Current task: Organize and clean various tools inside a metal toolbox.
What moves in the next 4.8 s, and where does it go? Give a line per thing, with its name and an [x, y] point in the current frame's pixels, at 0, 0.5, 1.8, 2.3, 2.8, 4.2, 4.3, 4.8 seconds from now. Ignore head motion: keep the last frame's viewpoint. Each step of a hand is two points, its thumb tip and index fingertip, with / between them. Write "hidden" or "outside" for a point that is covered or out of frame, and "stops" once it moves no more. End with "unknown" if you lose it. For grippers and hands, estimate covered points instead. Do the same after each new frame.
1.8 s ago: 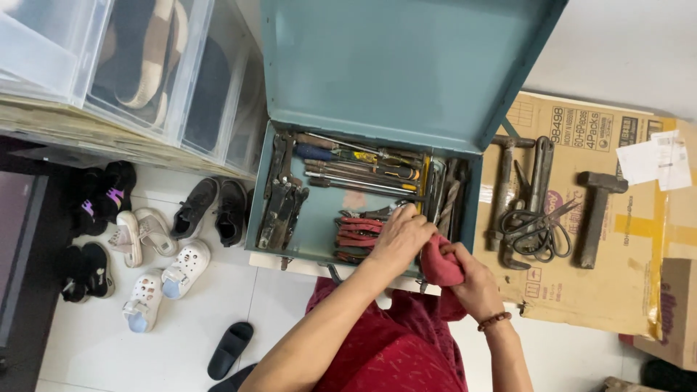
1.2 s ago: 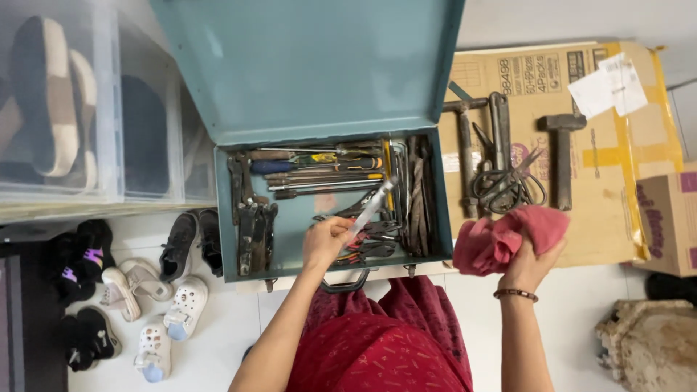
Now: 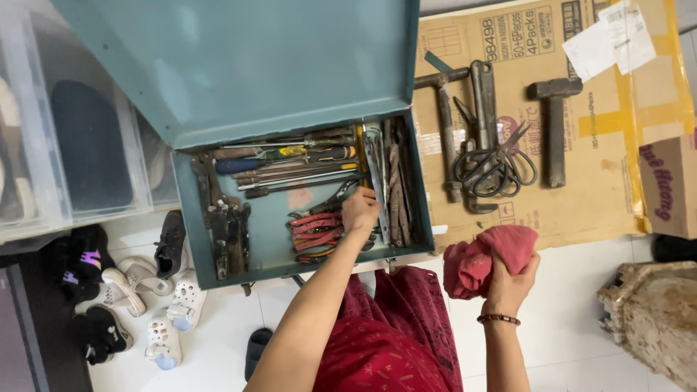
red cleaning cloth: [487, 259] [491, 260] [465, 247] [414, 245] [409, 267] [458, 261] [471, 255] [547, 185]
flat steel ruler: [377, 187] [372, 175] [349, 183] stops
left hand: [378, 204]/[373, 195] [369, 194]/[366, 187] [444, 225]/[442, 216] [402, 236]/[393, 225] [399, 257]/[388, 249] [436, 266]/[445, 262] [438, 260]/[452, 255] [399, 179]/[388, 144]
right hand: [497, 245]/[514, 244] [500, 249]/[519, 244] [478, 238]/[479, 221] [424, 229]/[413, 223] [415, 249]/[415, 236] [463, 237]/[452, 233] [483, 234]/[467, 233] [536, 185]/[578, 177]

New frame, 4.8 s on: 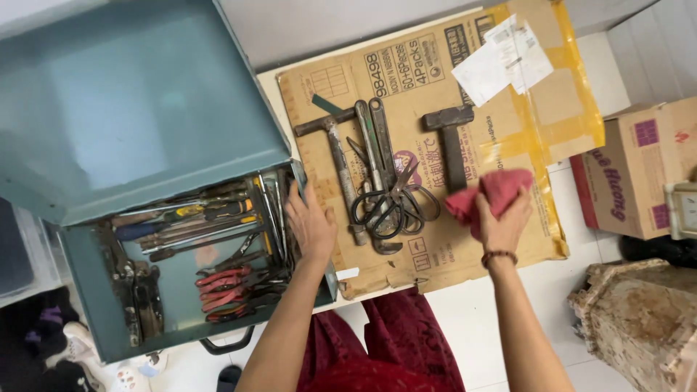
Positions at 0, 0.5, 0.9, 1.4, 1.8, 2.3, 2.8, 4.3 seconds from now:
red cleaning cloth: [489, 198] [481, 182] stops
black-handled scissors: [377, 206] [377, 206] [375, 202] [354, 210] [346, 208] [342, 205] stops
large grey metal scissors: [401, 193] [401, 193] [407, 185] [400, 185] [400, 185] [400, 185] [402, 189] [407, 177]
left hand: [330, 210]/[310, 178] [319, 204]/[301, 160] [319, 208]/[305, 165] [316, 204]/[302, 163] [315, 198]/[303, 164] [322, 186]/[305, 169] [332, 192]/[306, 172] [328, 193]/[304, 169]
right hand: [479, 198]/[521, 185] [401, 210]/[410, 207] [395, 183]/[410, 185] [357, 185]/[368, 179] [349, 194]/[361, 182] [349, 192]/[350, 165] [402, 204]/[416, 181] [403, 212]/[424, 206]

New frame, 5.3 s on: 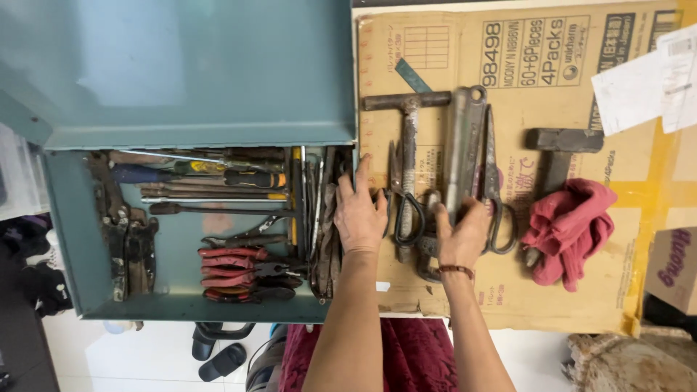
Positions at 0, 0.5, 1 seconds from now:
steel pipe wrench: [453, 180] [467, 192] [463, 194]
right hand: [438, 207]/[464, 202] [446, 214]/[479, 201] [480, 217]/[499, 200]

